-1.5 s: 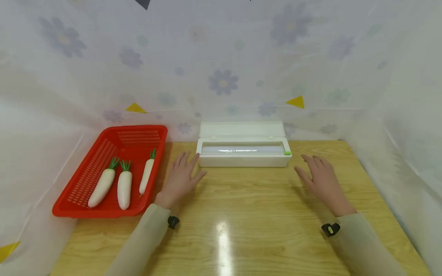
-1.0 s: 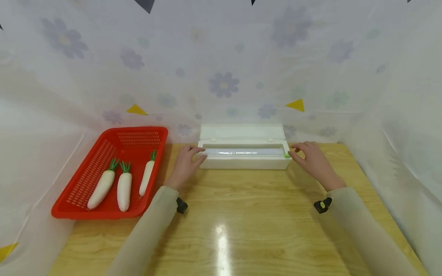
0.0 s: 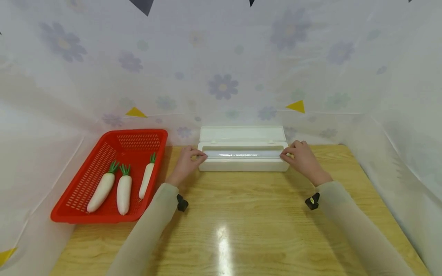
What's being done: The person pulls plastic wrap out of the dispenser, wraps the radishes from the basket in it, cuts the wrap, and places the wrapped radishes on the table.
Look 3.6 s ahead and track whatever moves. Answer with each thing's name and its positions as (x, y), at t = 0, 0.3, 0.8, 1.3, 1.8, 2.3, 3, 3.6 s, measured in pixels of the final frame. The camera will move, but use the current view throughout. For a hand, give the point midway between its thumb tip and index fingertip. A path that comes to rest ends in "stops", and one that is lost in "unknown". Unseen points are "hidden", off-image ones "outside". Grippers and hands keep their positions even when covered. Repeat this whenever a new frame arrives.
clear plastic wrap: (244, 156) (244, 155) (244, 155) (243, 155) (243, 154) (244, 153) (243, 149) (244, 143)
left hand: (208, 157) (208, 155) (209, 154) (209, 153) (209, 153) (208, 150) (206, 143) (204, 134)
right hand: (284, 157) (283, 154) (283, 154) (281, 153) (280, 156) (282, 151) (284, 142) (289, 133)

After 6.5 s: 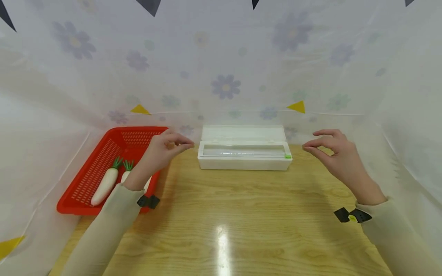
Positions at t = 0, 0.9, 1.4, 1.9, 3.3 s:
clear plastic wrap: (247, 150) (247, 181) (246, 186) stops
left hand: (194, 147) (196, 202) (203, 213) (205, 214) (207, 209)
right hand: (309, 150) (302, 210) (294, 218) (290, 219) (287, 207)

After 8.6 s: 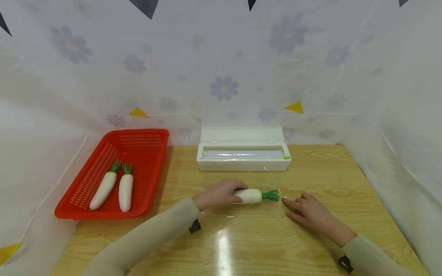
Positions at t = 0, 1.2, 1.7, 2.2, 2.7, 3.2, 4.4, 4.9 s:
left hand: (248, 196) (249, 199) (247, 197) (244, 197) (232, 196) (220, 216) (218, 202) (218, 194)
right hand: (287, 208) (287, 208) (287, 207) (288, 208) (289, 212) (289, 215) (289, 203) (287, 197)

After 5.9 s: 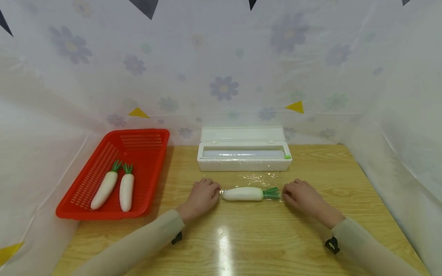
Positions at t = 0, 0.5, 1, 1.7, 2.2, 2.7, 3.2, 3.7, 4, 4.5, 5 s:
clear plastic wrap: (245, 181) (245, 181) (245, 180) (245, 178) (245, 176) (245, 175) stops
white radish with green top: (248, 194) (249, 194) (248, 192) (247, 187) (247, 183) (245, 181) (245, 178) stops
left hand: (221, 192) (236, 197) (236, 196) (237, 188) (237, 185) (237, 181) (236, 178) (236, 177) stops
right hand: (286, 197) (286, 195) (267, 194) (261, 190) (260, 186) (259, 182) (259, 181) (258, 181) (259, 178) stops

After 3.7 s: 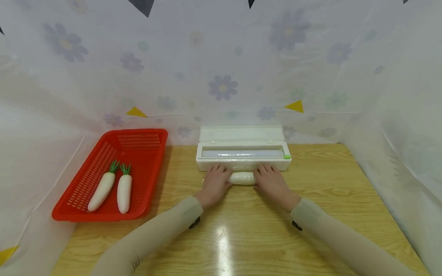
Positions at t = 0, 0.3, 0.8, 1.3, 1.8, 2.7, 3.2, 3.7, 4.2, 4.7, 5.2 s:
left hand: (235, 178) (234, 177) (234, 174) (234, 175) (235, 176) (272, 163) (285, 157) (290, 157) (288, 157) (286, 158) (283, 157)
right hand: (257, 181) (259, 178) (260, 176) (259, 176) (269, 167) (287, 156) stops

